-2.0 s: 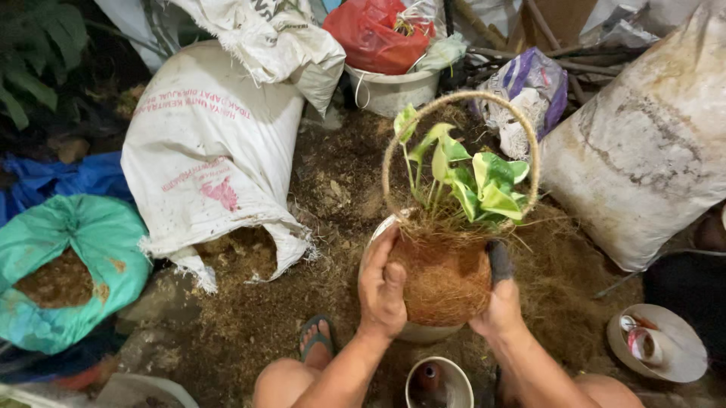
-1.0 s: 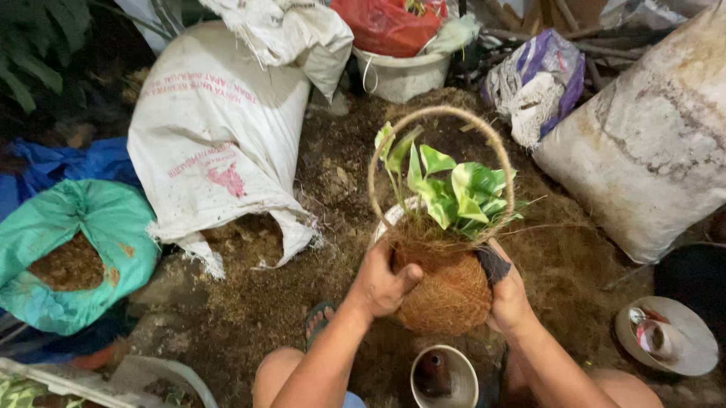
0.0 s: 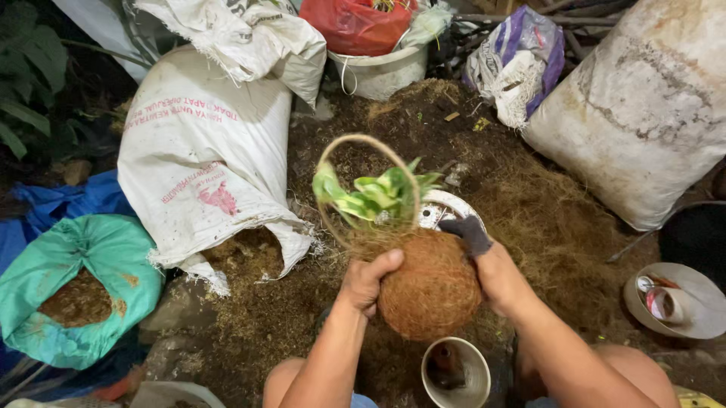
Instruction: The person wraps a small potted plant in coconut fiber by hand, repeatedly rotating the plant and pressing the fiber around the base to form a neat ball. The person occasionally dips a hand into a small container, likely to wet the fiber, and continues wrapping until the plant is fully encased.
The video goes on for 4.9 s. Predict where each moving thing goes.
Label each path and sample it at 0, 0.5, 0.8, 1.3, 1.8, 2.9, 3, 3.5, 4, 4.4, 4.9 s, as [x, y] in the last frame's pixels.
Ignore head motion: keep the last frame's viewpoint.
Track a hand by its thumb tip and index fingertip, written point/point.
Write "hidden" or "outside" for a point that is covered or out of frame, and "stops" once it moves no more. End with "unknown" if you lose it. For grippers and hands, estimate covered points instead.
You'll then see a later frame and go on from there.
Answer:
variegated plant in coconut fiber ball with rope hoop: [424, 274] [423, 293] [437, 239] [443, 283] [434, 247] [429, 255] [427, 253] [426, 249] [426, 252] [445, 267] [427, 274]
small dark gray cloth: [467, 233] [481, 252] [496, 252] [493, 258] [490, 262] [465, 273] [464, 264] [465, 273] [492, 278] [487, 270] [481, 260]
left hand: [397, 260]/[396, 228] [387, 281]/[384, 212] [384, 246]/[391, 213] [357, 229]/[400, 244] [368, 247]/[389, 219] [357, 232]/[402, 218] [354, 238]/[387, 229] [391, 240]/[376, 216] [364, 234]/[386, 212] [393, 252]/[396, 219] [378, 238]/[396, 229]
right hand: [472, 230]/[443, 233] [484, 240]/[434, 251] [498, 239]/[471, 217] [485, 238]/[466, 233] [478, 257]/[483, 220] [486, 252]/[480, 231] [485, 252]/[470, 232] [461, 274]/[462, 247] [484, 260]/[483, 235] [492, 249]/[477, 224] [464, 256]/[458, 229]

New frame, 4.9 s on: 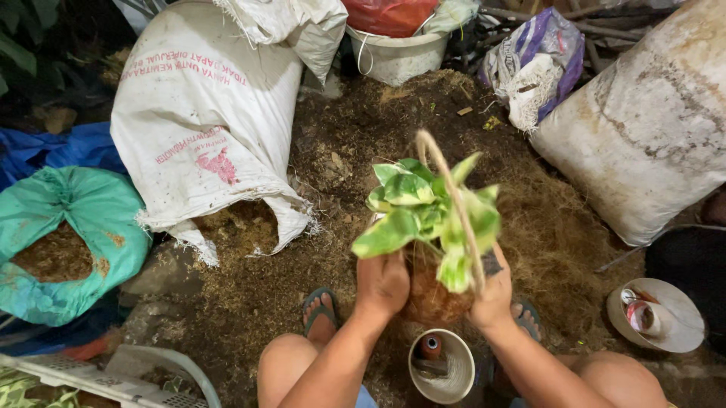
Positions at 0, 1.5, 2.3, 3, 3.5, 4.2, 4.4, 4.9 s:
variegated plant in coconut fiber ball with rope hoop: [437, 272] [447, 248] [450, 268] [448, 293] [444, 292] [432, 289] [408, 292] [386, 315]
small dark gray cloth: [490, 264] [497, 288] [472, 285] [466, 286] [485, 254] [496, 243] [512, 241] [541, 280]
left hand: [395, 231]/[410, 224] [353, 242]/[391, 208] [430, 257]/[408, 220] [448, 279]/[428, 244] [440, 280]/[429, 241] [395, 272]/[405, 227] [370, 276]/[395, 237] [351, 302]/[380, 252]
right hand: [475, 258]/[469, 231] [479, 257]/[473, 239] [465, 276]/[469, 243] [459, 279]/[449, 243] [484, 249]/[455, 231] [498, 254]/[479, 252] [519, 253]/[504, 239] [537, 286]/[520, 274]

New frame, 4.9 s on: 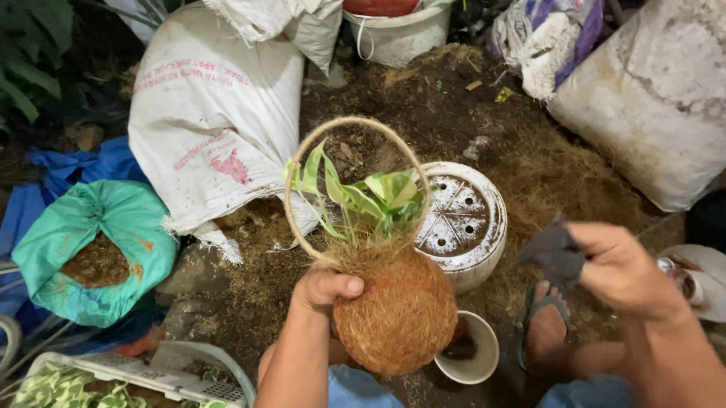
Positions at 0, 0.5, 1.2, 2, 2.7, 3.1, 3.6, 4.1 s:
variegated plant in coconut fiber ball with rope hoop: [391, 298] [430, 321] [412, 229] [432, 252] [435, 254] [414, 230] [452, 271] [419, 255]
small dark gray cloth: [554, 254] [550, 205] [456, 326] [511, 228] [504, 216] [418, 326] [477, 212] [465, 294]
left hand: [354, 287]/[384, 236] [383, 293]/[434, 255] [381, 224]/[378, 212] [395, 241]/[394, 214] [416, 246]/[407, 220] [380, 224]/[370, 202] [422, 270]/[426, 226] [406, 243]/[397, 202]
right hand: [549, 260]/[531, 249] [540, 209]/[534, 202] [474, 347]/[449, 329] [509, 245]/[493, 233] [500, 222]/[489, 217] [412, 328]/[406, 310] [481, 225]/[473, 213] [476, 310]/[459, 296]

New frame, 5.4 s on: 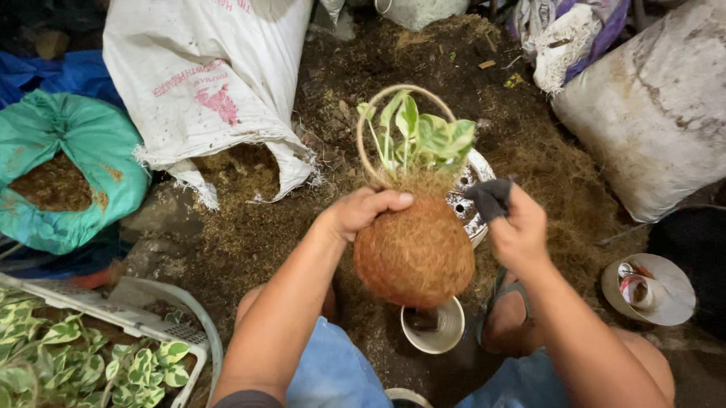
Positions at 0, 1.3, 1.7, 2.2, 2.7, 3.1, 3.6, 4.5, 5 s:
variegated plant in coconut fiber ball with rope hoop: [414, 240] [422, 216] [418, 214] [437, 235] [410, 241] [456, 261] [446, 277] [454, 270] [423, 215]
small dark gray cloth: [490, 198] hidden [486, 264] [480, 264] [474, 265] [495, 209] [509, 212] [511, 197] [422, 306]
left hand: [405, 199]/[423, 192] [391, 171]/[420, 167] [401, 172]/[418, 181] [406, 195]/[432, 172] [403, 222]/[420, 189] [432, 233]/[431, 193] [414, 240]/[431, 193] [425, 245]/[438, 209] [411, 198]/[399, 175]
right hand: [484, 209]/[475, 199] [413, 280]/[403, 264] [476, 263]/[468, 260] [435, 244]/[430, 229] [473, 280]/[464, 265] [493, 214]/[479, 201] [501, 212]/[491, 199] [507, 196]/[500, 185] [432, 316]/[423, 301]

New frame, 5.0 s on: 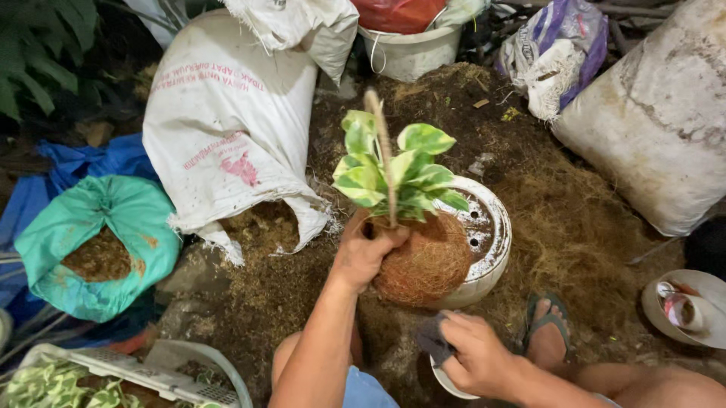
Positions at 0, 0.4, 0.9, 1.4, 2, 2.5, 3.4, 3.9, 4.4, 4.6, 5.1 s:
variegated plant in coconut fiber ball with rope hoop: [419, 247] [443, 294] [413, 252] [449, 296] [446, 303] [437, 290] [419, 278] [435, 303] [406, 252] [427, 285] [413, 252]
small dark gray cloth: [432, 338] [494, 225] [425, 356] [479, 230] [486, 232] hidden hidden [485, 231] [440, 344] [476, 255] [423, 353]
left hand: [403, 232]/[392, 211] [428, 282]/[426, 244] [384, 238]/[389, 195] [413, 266]/[434, 235] [414, 264]/[414, 218] [397, 254]/[398, 212] [388, 242]/[391, 201] [409, 257]/[412, 216] [390, 234]/[386, 196] [421, 260]/[425, 221] [404, 234]/[396, 212]
right hand: [444, 347]/[432, 333] [472, 230]/[467, 220] [443, 374]/[432, 356] [475, 231]/[463, 223] [478, 235]/[470, 228] [438, 301]/[428, 284] [427, 306]/[420, 287] [488, 246]/[477, 234] [452, 353]/[436, 335] [482, 263]/[470, 252] [432, 360]/[422, 349]

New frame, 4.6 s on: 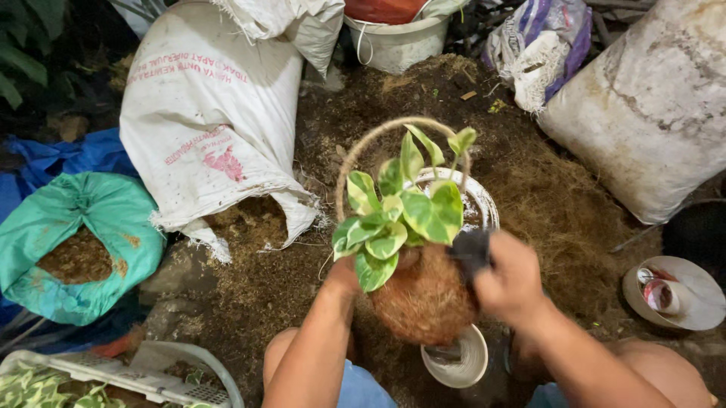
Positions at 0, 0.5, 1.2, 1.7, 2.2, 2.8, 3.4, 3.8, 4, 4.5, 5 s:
variegated plant in coconut fiber ball with rope hoop: [422, 281] [408, 249] [423, 274] [422, 286] [404, 260] [417, 281] [427, 301] [443, 313] [446, 276] [439, 296] [433, 266]
small dark gray cloth: [471, 253] [416, 349] [448, 289] [473, 241] [424, 367] [453, 306] [483, 243] [471, 260] [499, 223] [498, 221] hidden
left hand: [416, 256]/[421, 218] [399, 231]/[391, 209] [385, 232]/[394, 205] [398, 239]/[408, 211] [358, 216]/[370, 192] [372, 235]/[391, 208] [383, 247]/[401, 220] [400, 261]/[422, 228] [406, 232]/[416, 222] [415, 278]/[416, 248] [407, 259]/[412, 233]
right hand: [476, 261]/[465, 249] [425, 357]/[415, 346] [420, 303]/[410, 287] [477, 250]/[465, 241] [432, 382]/[424, 357] [420, 301]/[411, 287] [476, 248]/[464, 237] [468, 249]/[457, 243] [496, 227]/[489, 220] [484, 219]/[474, 217] [430, 275]/[422, 258]

